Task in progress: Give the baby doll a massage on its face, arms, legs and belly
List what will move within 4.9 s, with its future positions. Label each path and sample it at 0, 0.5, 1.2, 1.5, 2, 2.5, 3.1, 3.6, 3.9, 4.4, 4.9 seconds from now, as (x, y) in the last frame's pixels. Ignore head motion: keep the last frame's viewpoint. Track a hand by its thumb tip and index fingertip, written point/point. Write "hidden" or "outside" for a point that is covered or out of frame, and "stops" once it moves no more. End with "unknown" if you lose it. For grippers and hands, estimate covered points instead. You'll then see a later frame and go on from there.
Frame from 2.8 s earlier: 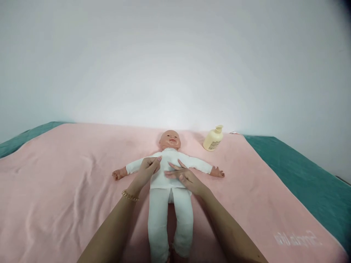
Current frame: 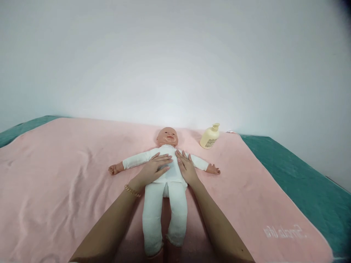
left hand: (170, 168)/(174, 161) (159, 158)/(160, 150) (158, 158)/(158, 150) (159, 159)/(158, 149) (172, 179)/(177, 176) (163, 161)/(165, 152) (162, 163)/(161, 151) stops
right hand: (178, 159)/(174, 152) (178, 166)/(169, 160) (171, 165)/(165, 157) (177, 160)/(174, 152) (179, 160)/(176, 152) (180, 161)/(177, 154) (171, 174)/(161, 170) (171, 166)/(167, 157) (173, 164)/(173, 153) (175, 163)/(176, 153) (175, 163)/(176, 153)

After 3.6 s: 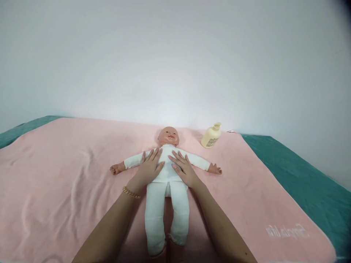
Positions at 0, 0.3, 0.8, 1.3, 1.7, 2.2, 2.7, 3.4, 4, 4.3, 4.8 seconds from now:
left hand: (163, 162)/(163, 150) (163, 162)/(162, 150) (163, 162)/(162, 150) (161, 161)/(162, 151) (149, 157)/(151, 150) (118, 166)/(119, 159) (116, 161)/(112, 161) (117, 161)/(108, 161) (118, 161)/(112, 158) (151, 169)/(150, 163) (164, 180)/(173, 176)
right hand: (172, 165)/(168, 156) (174, 163)/(174, 152) (176, 162)/(177, 152) (176, 162)/(178, 153) (188, 161)/(188, 152) (213, 164)/(227, 162) (218, 164)/(224, 163) unknown

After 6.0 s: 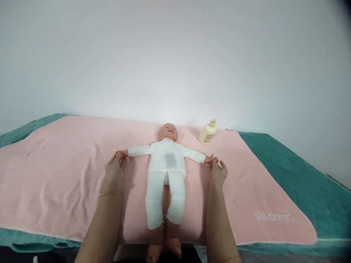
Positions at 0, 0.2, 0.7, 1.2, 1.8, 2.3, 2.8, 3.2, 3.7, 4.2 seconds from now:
left hand: (121, 155)/(121, 153) (122, 153)/(118, 150) (160, 160)/(162, 156) (161, 163)/(167, 152) (127, 151)/(123, 148) (119, 156)/(120, 154) (149, 156)/(144, 149) (165, 168)/(166, 163) (166, 167)/(167, 163) (122, 151)/(120, 148)
right hand: (213, 159)/(218, 159) (213, 158)/(215, 157) (185, 162)/(187, 156) (174, 169)/(170, 166) (212, 157)/(213, 156) (212, 158)/(210, 159) (197, 159)/(200, 155) (174, 169)/(174, 161) (172, 170)/(172, 163) (210, 157)/(216, 154)

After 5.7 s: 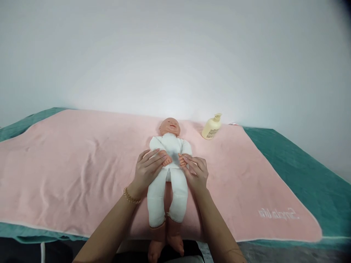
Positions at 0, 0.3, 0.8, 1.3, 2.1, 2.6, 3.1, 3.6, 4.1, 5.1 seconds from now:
left hand: (162, 163)/(167, 160) (166, 163)/(172, 160) (148, 153)/(145, 147) unknown
right hand: (182, 164)/(182, 158) (176, 166)/(174, 162) (198, 158)/(201, 152) (213, 156)/(213, 159) (192, 161)/(198, 155) (178, 165)/(175, 161) (192, 161)/(195, 154) (215, 155)/(218, 158) (216, 156)/(220, 155) (177, 166)/(174, 163)

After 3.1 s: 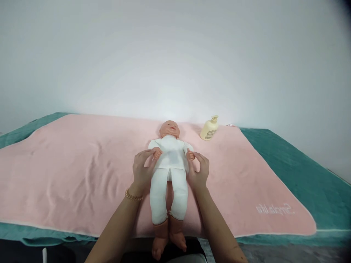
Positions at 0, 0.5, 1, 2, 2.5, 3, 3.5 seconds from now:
left hand: (157, 157)/(155, 152) (125, 152)/(122, 152) (126, 150)/(123, 148) (167, 163)/(173, 160) (129, 149)/(124, 145) (126, 152)/(123, 152) (162, 159)/(163, 155)
right hand: (192, 161)/(194, 154) (213, 155)/(217, 157) (215, 156)/(218, 154) (178, 166)/(175, 163) (213, 157)/(218, 154) (212, 156)/(216, 157) (188, 162)/(189, 155)

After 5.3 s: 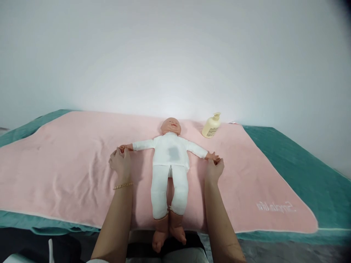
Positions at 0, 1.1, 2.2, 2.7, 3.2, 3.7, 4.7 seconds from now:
left hand: (126, 149)/(123, 146) (125, 149)/(122, 149) (158, 121)/(156, 128) (158, 128)/(153, 131) (156, 120)/(153, 125) (141, 136)/(139, 131) (140, 170)/(140, 166)
right hand: (210, 158)/(213, 156) (215, 155)/(219, 154) (185, 124)/(184, 123) (175, 132)/(174, 128) (189, 126)/(188, 125) (206, 139)/(208, 134) (201, 174)/(203, 168)

